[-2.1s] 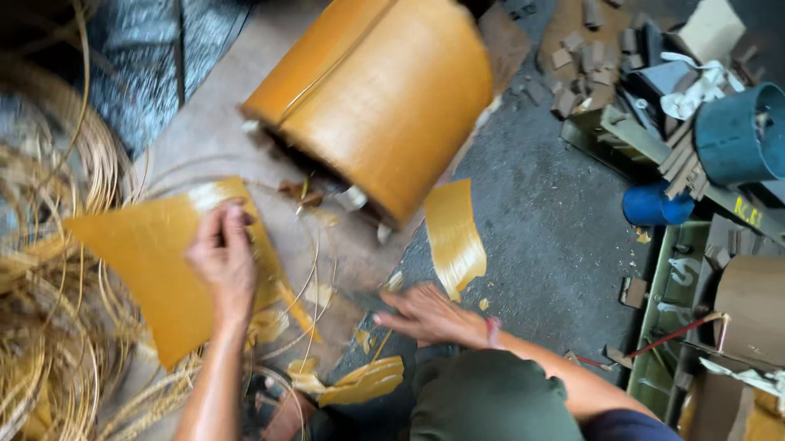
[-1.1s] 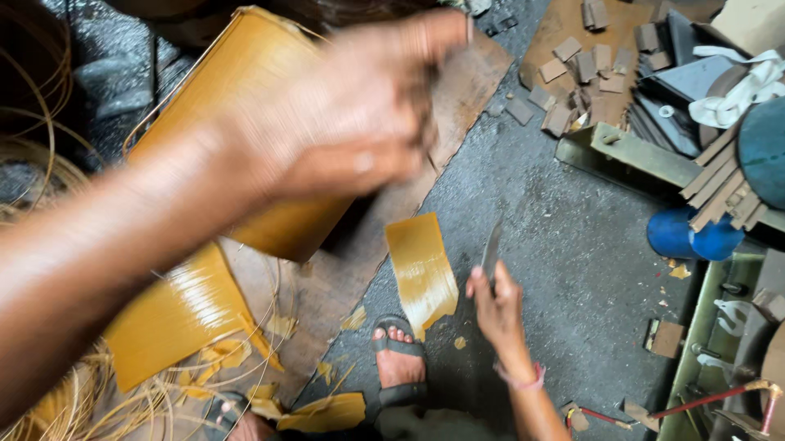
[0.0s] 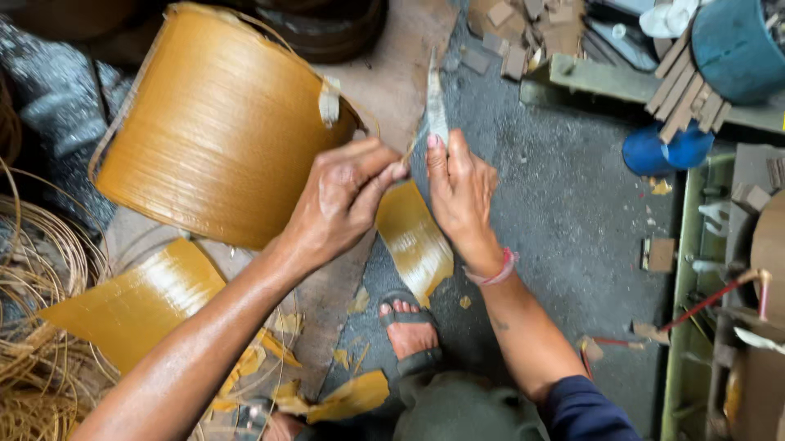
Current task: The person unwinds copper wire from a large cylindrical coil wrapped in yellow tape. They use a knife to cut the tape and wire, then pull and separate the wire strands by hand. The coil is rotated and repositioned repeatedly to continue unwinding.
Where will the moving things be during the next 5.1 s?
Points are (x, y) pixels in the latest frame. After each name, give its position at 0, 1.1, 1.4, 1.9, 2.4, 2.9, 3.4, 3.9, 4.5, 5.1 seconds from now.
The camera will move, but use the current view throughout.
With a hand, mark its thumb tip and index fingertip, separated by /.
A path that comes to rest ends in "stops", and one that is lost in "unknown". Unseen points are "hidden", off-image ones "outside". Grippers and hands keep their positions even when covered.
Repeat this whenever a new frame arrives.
large cylindrical wire coil wrapped in yellow tape: (223, 126) (223, 126) (223, 126) (253, 136) (261, 135) (304, 124) (320, 150) (350, 137) (313, 147) (270, 144)
knife with dark handle: (437, 125) (382, 244) (377, 237) (343, 240) stops
left hand: (402, 170)/(394, 168) (314, 103)/(309, 104) (265, 149)/(252, 129) (275, 176)/(272, 140) (309, 178)/(289, 137) (290, 214)/(275, 195) (368, 245)/(341, 223) (414, 249)/(383, 225) (235, 201)/(280, 190) (259, 225)/(263, 220)
right hand: (429, 146)/(434, 165) (385, 226)/(370, 236) (378, 229)/(391, 217) (381, 64)/(403, 37) (406, 42)/(413, 41) (404, 65)/(404, 50) (394, 198)/(444, 157) (472, 132)/(460, 94) (409, 52)/(390, 67) (371, 44)/(350, 40)

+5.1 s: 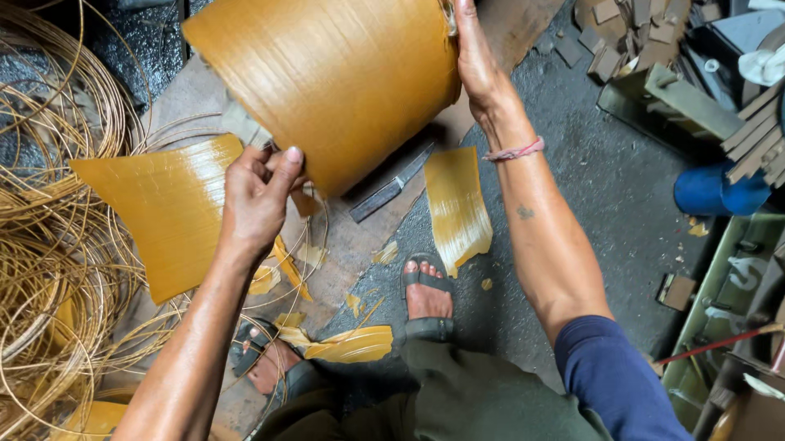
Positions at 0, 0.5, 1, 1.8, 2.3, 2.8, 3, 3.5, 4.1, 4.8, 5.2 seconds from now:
large cylindrical wire coil wrapped in yellow tape: (329, 74) (316, 87) (312, 93) (298, 98) (298, 71) (300, 52) (299, 50) (299, 52) (300, 56) (287, 60) (276, 57)
left hand: (296, 152)/(298, 150) (182, 96)/(216, 114) (173, 104)/(212, 109) (128, 106)/(156, 122) (336, 151)/(314, 66) (335, 137)/(341, 86) (327, 133)/(335, 71) (341, 152)/(358, 101) (338, 110)/(329, 44) (344, 123)/(328, 68) (320, 131)/(306, 69)
right hand: (463, 2)/outside (474, 15)/(422, 30) (341, 127)/(450, 69) (355, 106)/(416, 65) (352, 70)/(402, 37) (366, 52)/(410, 21) (366, 49)/(413, 16) (365, 48)/(412, 15) (365, 52)/(412, 18) (395, 27)/(407, 28) (379, 49)/(385, 41)

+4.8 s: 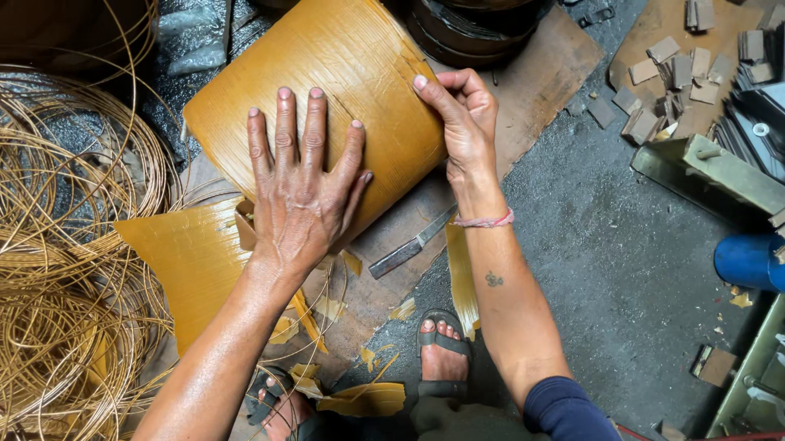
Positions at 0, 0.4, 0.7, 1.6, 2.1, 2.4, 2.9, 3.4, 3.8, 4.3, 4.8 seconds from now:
large cylindrical wire coil wrapped in yellow tape: (316, 120) (303, 119) (293, 130) (296, 138) (298, 137) (296, 139) (295, 142) (296, 142) (297, 142) stops
left hand: (368, 176)/(356, 126) (345, 184)/(335, 129) (373, 176)/(371, 105) (382, 183)/(382, 117) (383, 177)/(388, 125) (383, 179)/(386, 119) (381, 186)/(376, 112) (388, 187)/(374, 135) (390, 185)/(375, 124) (393, 180)/(383, 134) (394, 176)/(384, 134)
right hand: (424, 83)/(436, 82) (407, 103)/(413, 94) (399, 127)/(401, 115) (405, 131)/(411, 132) (413, 128)/(415, 129) (408, 131)/(412, 133) (389, 152)/(409, 141) (389, 132)/(408, 124) (397, 122)/(412, 126) (402, 120)/(416, 119) (399, 129)/(420, 120)

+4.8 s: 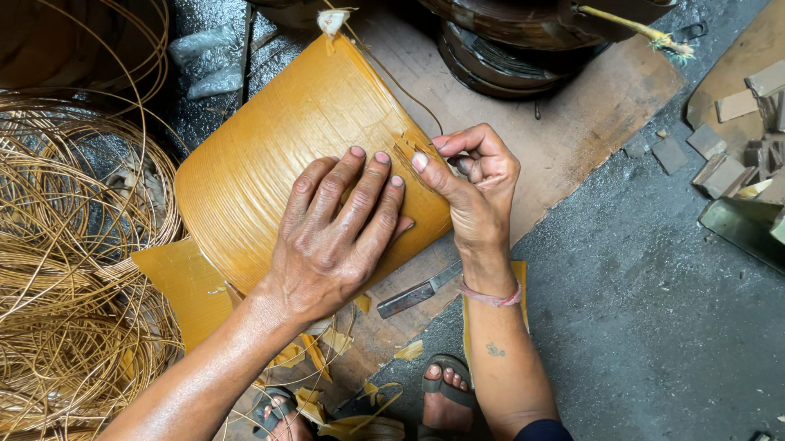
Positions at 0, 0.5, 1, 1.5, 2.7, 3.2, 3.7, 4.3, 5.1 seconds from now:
large cylindrical wire coil wrapped in yellow tape: (313, 172) (313, 172) (316, 169) (319, 156) (328, 224) (316, 248) (276, 223) (247, 276) (184, 315)
left hand: (408, 220)/(398, 178) (404, 218)/(397, 167) (412, 203)/(398, 169) (364, 159)/(329, 111) (197, 323)/(168, 247) (172, 335)/(142, 253) (128, 329)/(99, 249) (111, 316)/(65, 232) outside
right hand: (421, 162)/(446, 152) (419, 182)/(442, 151) (439, 36)/(452, 0) (429, 134)/(438, 126) (336, 352)/(366, 323) (337, 417)/(338, 332) outside/(265, 329) (275, 440)/(285, 363) (328, 263)/(347, 230)

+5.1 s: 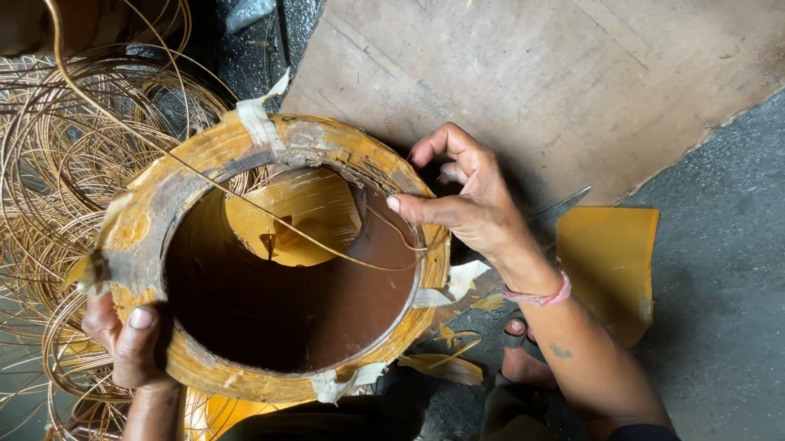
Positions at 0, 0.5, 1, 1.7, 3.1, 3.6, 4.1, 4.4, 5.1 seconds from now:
large cylindrical wire coil wrapped in yellow tape: (272, 257) (288, 256) (299, 252) (300, 230) (313, 228) (325, 194) (297, 205) (326, 207) (296, 260)
left hand: (139, 318)/(121, 268) (162, 312)/(148, 255) (181, 300)/(167, 239) (184, 260)/(178, 204) (203, 263)/(193, 215) (221, 225)/(197, 162) (190, 249)/(156, 185) (213, 265)/(177, 202) (180, 314)/(152, 259)
right hand: (396, 208)/(418, 170) (409, 184)/(430, 156) (412, 187)/(430, 148) (415, 181)/(436, 138) (407, 145)/(462, 132) (511, 251)/(543, 235) (460, 221)/(490, 181) (468, 224)/(489, 192) (417, 215)/(424, 174)

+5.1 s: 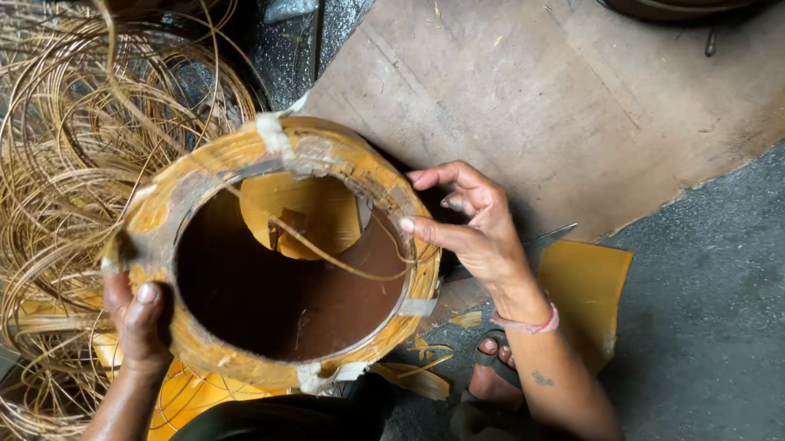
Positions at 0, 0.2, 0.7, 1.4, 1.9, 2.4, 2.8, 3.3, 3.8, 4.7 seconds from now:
large cylindrical wire coil wrapped in yellow tape: (282, 251) (272, 259) (311, 254) (373, 215) (495, 159) (517, 129) (625, 120) (677, 135) (691, 137) (556, 122)
left hand: (150, 287)/(127, 228) (140, 303)/(115, 248) (194, 289)/(174, 236) (315, 236)/(294, 151) (401, 204)/(412, 172) (592, 310)/(545, 186) (386, 311)/(398, 283) (451, 307)/(468, 275) (453, 318)/(465, 294) (570, 374)/(523, 273)
right hand: (410, 225)/(422, 188) (395, 218)/(407, 190) (409, 209)/(431, 179) (368, 328)/(390, 236) (554, 210)/(590, 158) outside/(739, 98) outside/(775, 170) outside outside outside

